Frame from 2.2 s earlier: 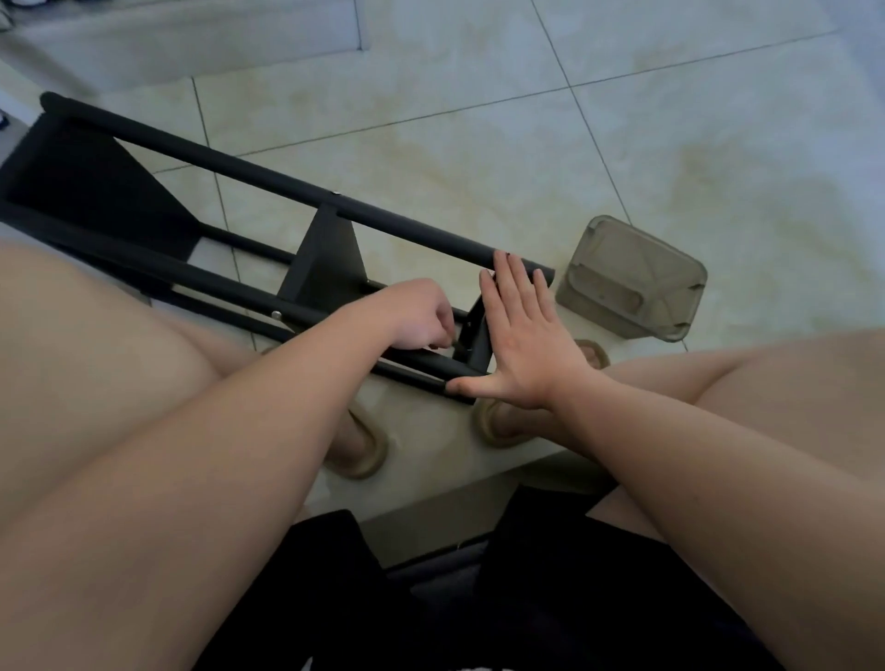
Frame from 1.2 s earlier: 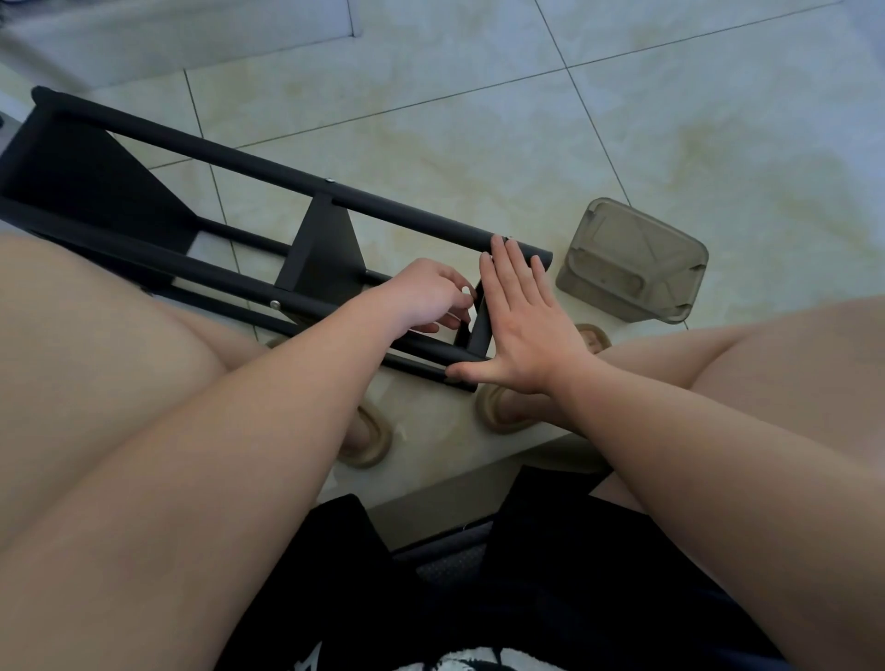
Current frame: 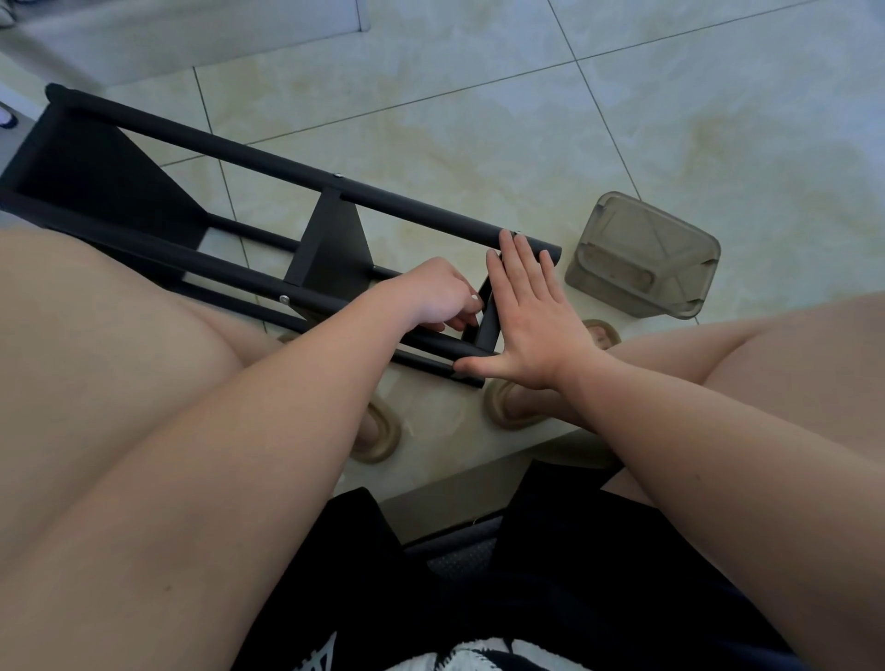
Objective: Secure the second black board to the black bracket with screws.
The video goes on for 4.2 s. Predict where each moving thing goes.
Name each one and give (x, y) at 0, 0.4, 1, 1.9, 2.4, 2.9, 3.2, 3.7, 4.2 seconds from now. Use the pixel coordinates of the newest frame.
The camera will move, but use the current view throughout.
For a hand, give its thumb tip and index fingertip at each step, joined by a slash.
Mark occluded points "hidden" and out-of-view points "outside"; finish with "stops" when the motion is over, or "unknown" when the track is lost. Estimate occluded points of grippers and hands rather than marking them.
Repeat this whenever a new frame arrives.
small silver wrench: (478, 307) (478, 312) (473, 318) (469, 332) (459, 333) (474, 300) (475, 297) (475, 307) (476, 308)
left hand: (477, 302)/(479, 309) (473, 299)/(475, 310) (467, 303)/(471, 317) (453, 325)/(448, 332) (455, 327)/(464, 330) (476, 308)/(475, 312) (477, 298)/(477, 306) (469, 301)/(473, 316) (470, 299)/(472, 310)

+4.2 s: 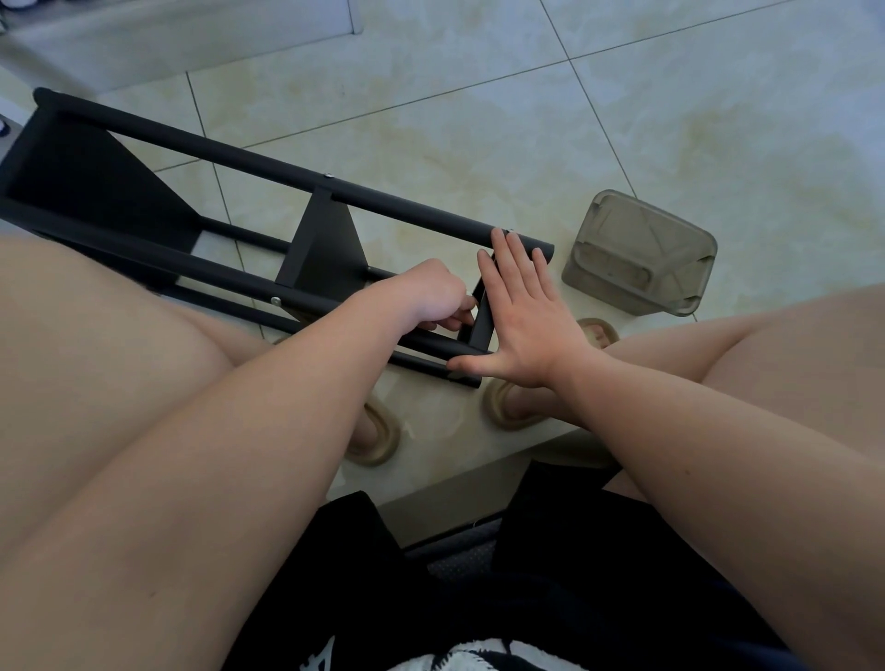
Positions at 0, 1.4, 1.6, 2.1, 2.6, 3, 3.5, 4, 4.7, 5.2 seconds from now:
small silver wrench: (473, 309) (464, 322) (463, 327) (463, 324) (468, 308) (470, 293) (471, 304) (472, 306) (471, 313) (467, 317)
left hand: (467, 299)/(469, 311) (447, 319)/(458, 332) (447, 322)/(457, 333) (449, 325)/(456, 328) (466, 301)/(469, 314) (467, 298)/(473, 304) (470, 302)/(475, 311) (471, 295)/(476, 306) (461, 301)/(465, 319) (458, 302)/(465, 316)

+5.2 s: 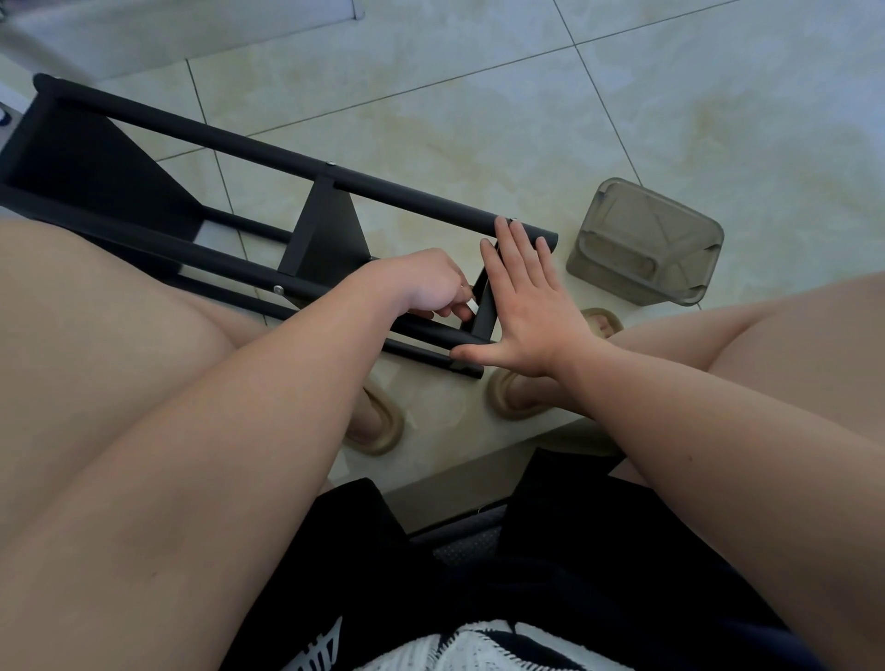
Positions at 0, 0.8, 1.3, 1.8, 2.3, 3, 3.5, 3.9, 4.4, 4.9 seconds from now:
small silver wrench: (472, 306) (468, 317) (467, 320) (468, 312) (473, 286) (473, 290) (475, 296) (473, 302) (472, 302) (469, 308)
left hand: (463, 291)/(470, 305) (455, 311)/(457, 323) (454, 316)/(456, 324) (468, 301)/(470, 313) (473, 285)/(475, 288) (472, 285)/(476, 298) (471, 287)/(473, 305) (466, 292)/(470, 309) (464, 290)/(469, 307) (453, 299)/(463, 316)

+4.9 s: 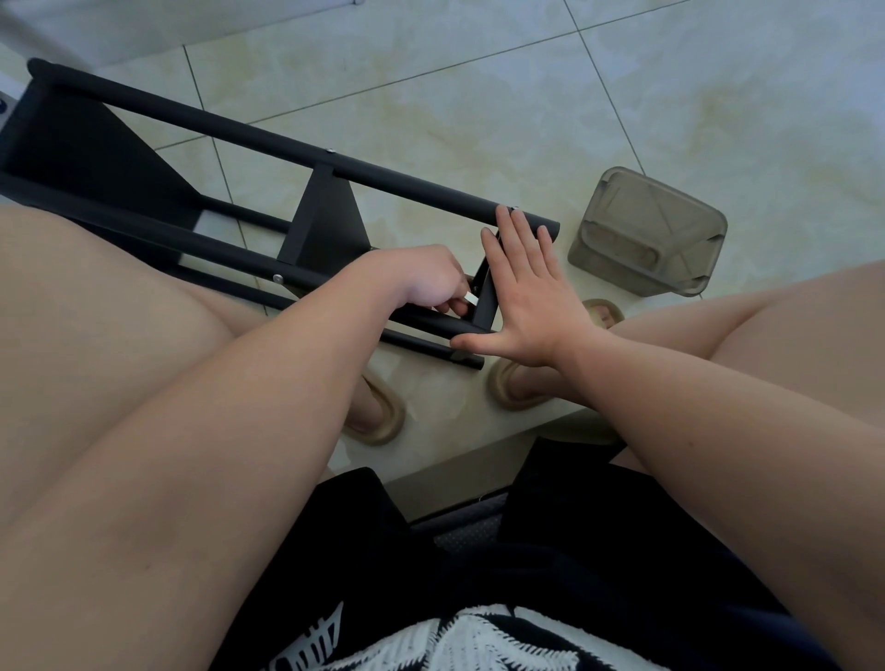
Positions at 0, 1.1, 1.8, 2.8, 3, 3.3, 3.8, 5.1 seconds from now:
small silver wrench: (470, 297) (466, 305) (475, 283) (475, 290) (474, 291) (473, 294) (469, 299) (450, 184)
left hand: (454, 289)/(464, 305) (461, 302)/(469, 306) (470, 269)/(475, 277) (466, 275)/(472, 288) (465, 276)/(472, 287) (461, 278)/(472, 289) (452, 290)/(462, 308) (422, 191)/(423, 201)
right hand: (448, 336)/(489, 228) (448, 336)/(489, 228) (449, 337)/(490, 229) (449, 337)/(491, 227) (448, 338)/(489, 227) (448, 338)/(490, 229) (448, 336)/(490, 228) (481, 247)/(494, 174)

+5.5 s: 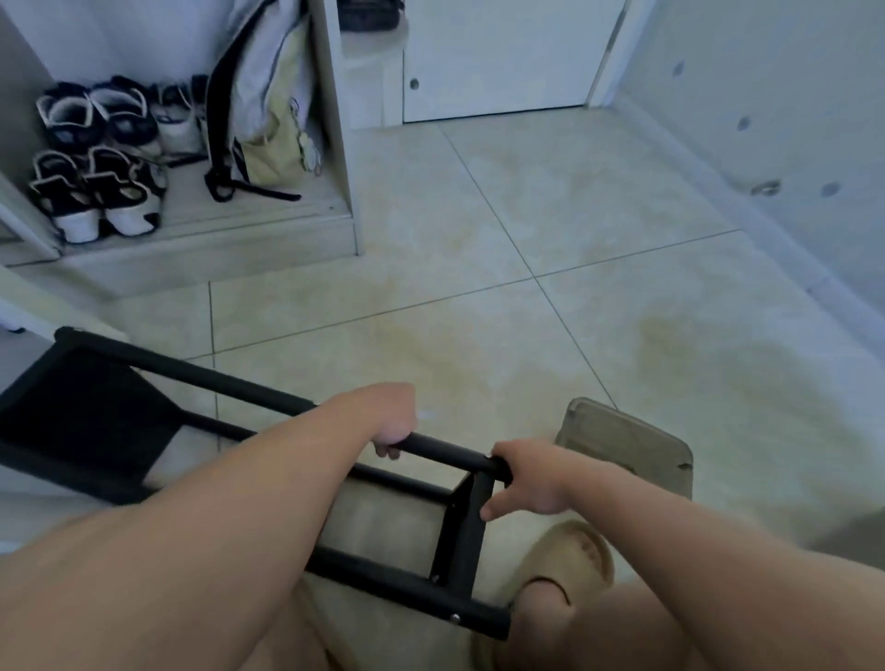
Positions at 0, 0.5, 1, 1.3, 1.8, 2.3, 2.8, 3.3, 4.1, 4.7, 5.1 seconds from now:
black metal shelf rack: (297, 463) (316, 403) (330, 347) (329, 345) (321, 361) (327, 366) stops
small silver wrench: (436, 415) (445, 374) (418, 393) (408, 412) (391, 439) (416, 455) (426, 434) (427, 429) (429, 429) (427, 433) (426, 439)
left hand: (400, 419)/(402, 422) (413, 382)/(416, 374) (400, 389)/(397, 394) (391, 404)/(390, 411) (369, 432)/(367, 444) (410, 450)/(409, 448) (427, 436)/(423, 435) (428, 425)/(429, 427) (430, 425)/(430, 427) (422, 430)/(426, 434) (419, 438)/(423, 440)
right hand: (479, 516)/(496, 473) (503, 453)/(524, 413) (468, 423)/(482, 408) (451, 441)/(467, 429) (425, 468)/(455, 394) (421, 469)/(438, 388) stops

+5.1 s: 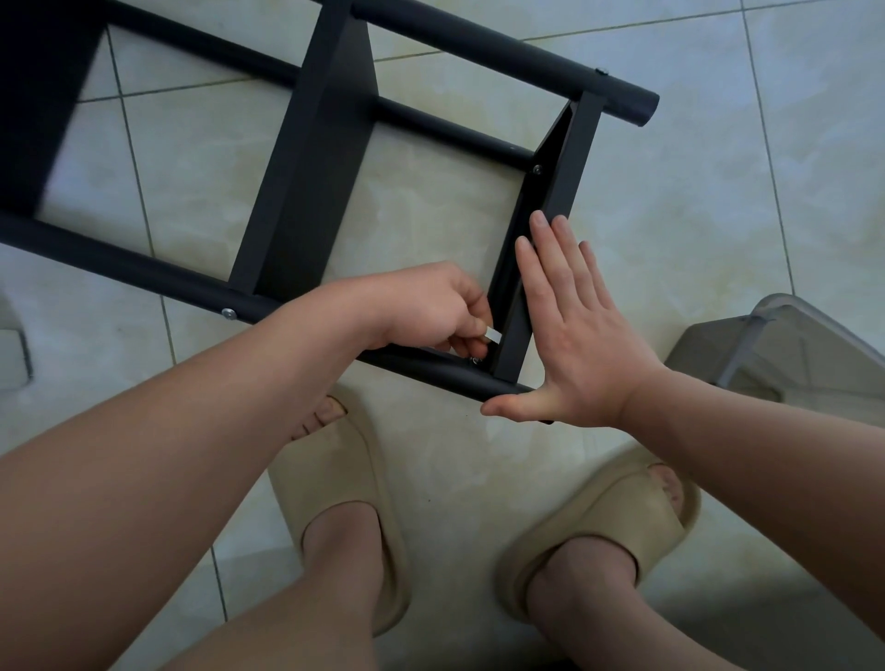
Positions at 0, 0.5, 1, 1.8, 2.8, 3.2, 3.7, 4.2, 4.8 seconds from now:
small silver wrench: (492, 335) (485, 344) (474, 347) (500, 311) (495, 304) (493, 318) (488, 322) (480, 333) (475, 352)
left hand: (477, 328)/(487, 338) (469, 342)/(479, 355) (472, 343)/(478, 344) (491, 309)/(500, 311) (498, 291)/(499, 300) (494, 297)/(495, 315) (484, 300)/(487, 322) (469, 314)/(472, 332) (461, 352)/(462, 362)

